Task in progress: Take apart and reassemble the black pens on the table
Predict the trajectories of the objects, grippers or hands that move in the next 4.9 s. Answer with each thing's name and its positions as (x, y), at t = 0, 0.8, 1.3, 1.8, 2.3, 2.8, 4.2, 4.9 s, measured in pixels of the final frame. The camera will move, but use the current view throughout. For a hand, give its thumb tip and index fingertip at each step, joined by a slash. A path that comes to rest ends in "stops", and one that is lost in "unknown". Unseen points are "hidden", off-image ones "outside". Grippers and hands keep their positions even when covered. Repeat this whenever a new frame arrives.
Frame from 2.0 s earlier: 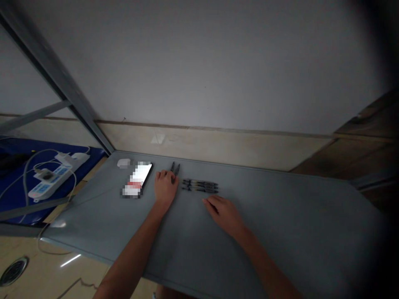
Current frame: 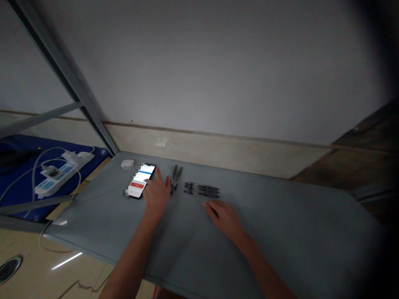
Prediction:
black pen: (202, 194) (202, 194) (204, 194) (204, 199) (207, 202) (209, 200) (208, 201) (208, 203)
left hand: (169, 176)/(156, 168) (196, 194)/(196, 191) (203, 202)/(203, 193) (200, 200)/(200, 197) (205, 207)/(203, 202) (203, 202)/(200, 202) (206, 206)/(203, 204) (208, 206)/(207, 202)
right hand: (206, 204)/(206, 211) (207, 203)/(206, 206) (212, 199)/(207, 192) (207, 202)/(204, 194) (211, 205)/(207, 202) (210, 203)/(209, 196) (212, 199)/(205, 197) (210, 199)/(204, 198)

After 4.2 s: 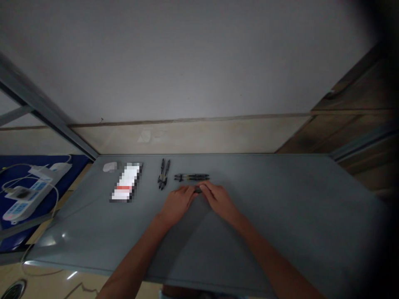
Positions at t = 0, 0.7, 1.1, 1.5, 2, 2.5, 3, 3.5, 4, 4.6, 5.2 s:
black pen: (197, 190) (198, 193) (191, 192) (184, 192) (186, 193) (195, 191) (193, 187) (193, 186) (191, 186) (189, 184) (185, 182)
black pen grip section: hidden hidden (209, 189) (209, 181) (220, 175) (216, 179) stops
left hand: (197, 195)/(195, 193) (198, 195)/(198, 191) (196, 193)/(191, 196) (193, 188)/(183, 200) (192, 189)/(188, 197) (197, 194)/(200, 188) (191, 188)/(189, 192) (191, 184)/(190, 190) (188, 182)/(185, 192) (185, 180)/(185, 190) (180, 178)/(179, 188)
right hand: (201, 187)/(195, 187) (199, 188)/(194, 188) (201, 189)/(196, 188) (212, 180)/(207, 179) (221, 176)/(218, 173) (209, 178)/(209, 195) (206, 180)/(210, 192) (211, 177)/(215, 191) (210, 178)/(215, 194) (207, 180)/(209, 193) (203, 184)/(205, 193)

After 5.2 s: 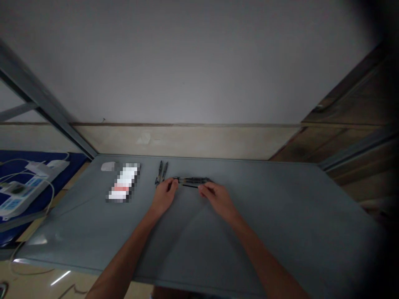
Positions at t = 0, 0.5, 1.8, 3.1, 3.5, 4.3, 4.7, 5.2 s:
black pen: (181, 184) (183, 185) (185, 186) (184, 185) (185, 186) (186, 187) (193, 192) (194, 191)
left hand: (177, 180)/(176, 190) (179, 181)/(178, 190) (180, 181)/(181, 191) (179, 181)/(179, 191) (179, 181)/(179, 191) (182, 183)/(181, 193) (191, 192)/(188, 202) (192, 194)/(189, 201)
right hand: (199, 186)/(201, 195) (201, 183)/(203, 198) (204, 182)/(206, 196) (202, 184)/(202, 192) (204, 182)/(203, 194) (201, 185)/(200, 190) (206, 180)/(205, 187) (207, 178)/(207, 187)

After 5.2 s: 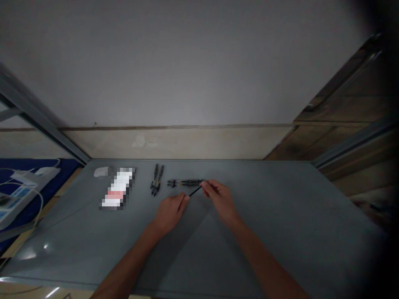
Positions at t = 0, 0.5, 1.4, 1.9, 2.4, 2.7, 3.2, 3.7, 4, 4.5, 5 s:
black pen: (190, 194) (188, 197) (184, 199) (165, 194) (167, 195) (168, 196) (158, 196) (166, 191) (180, 197) (186, 194) (188, 194)
black pen grip section: hidden (210, 186) (210, 186) (210, 186) (210, 186) (210, 186) (209, 183) (209, 176) (205, 185) (196, 190) (196, 191)
left hand: (188, 197)/(186, 205) (186, 196)/(186, 202) (182, 194)/(172, 211) (159, 182)/(164, 200) (165, 185)/(166, 200) (166, 185)/(167, 201) (140, 174)/(147, 191) (166, 181)/(174, 190) (186, 196)/(188, 194) stops
right hand: (203, 181)/(203, 189) (188, 198)/(186, 202) (186, 205)/(177, 196) (186, 206)/(180, 196) (186, 206)/(181, 196) (186, 205)/(181, 196) (206, 182)/(208, 174) (209, 179)/(209, 177) (203, 183)/(201, 182) (199, 186)/(198, 186) (198, 189)/(197, 187)

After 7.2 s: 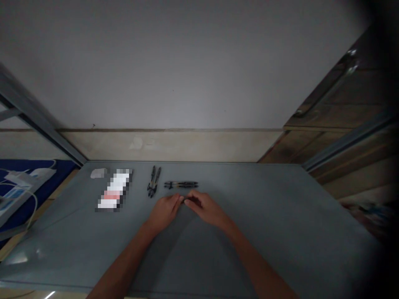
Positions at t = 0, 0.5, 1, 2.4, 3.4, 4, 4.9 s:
black pen: (183, 200) (185, 200) (186, 201) (185, 203) (151, 177) (147, 181) (147, 181)
black pen: (181, 186) (181, 186) (181, 186) (181, 186) (181, 186) (181, 186) (184, 195)
left hand: (182, 198)/(182, 205) (186, 203)/(187, 203) (187, 204)/(185, 206) (182, 206)/(183, 199) (153, 179)/(152, 180) (144, 176)/(142, 177) (178, 194)/(176, 190)
right hand: (186, 200)/(188, 206) (186, 197)/(191, 206) (186, 195)/(195, 210) (184, 202)/(194, 213) (196, 186)/(197, 200) (194, 187)/(197, 200) (191, 197)/(190, 191)

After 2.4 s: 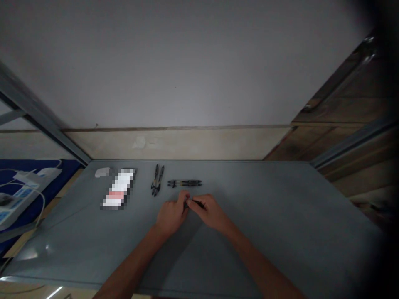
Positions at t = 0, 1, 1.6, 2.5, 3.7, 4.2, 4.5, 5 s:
black pen: (189, 202) (154, 176) (151, 180) stops
black pen: (185, 184) (185, 184) (185, 184) (188, 194) (188, 198) (188, 197) (189, 194) (189, 198)
left hand: (186, 205)/(187, 198) (157, 178)/(156, 179) (148, 175)/(146, 176) (182, 193)/(180, 189) (186, 199)/(185, 201) (186, 197)/(184, 200) (184, 196)/(183, 199) (190, 202)/(189, 198)
right hand: (188, 201)/(199, 213) (201, 185)/(202, 199) (199, 186)/(201, 199) (196, 195)/(194, 190) (190, 201)/(188, 203) (191, 195)/(194, 203) (191, 196)/(189, 196) (192, 194)/(191, 195)

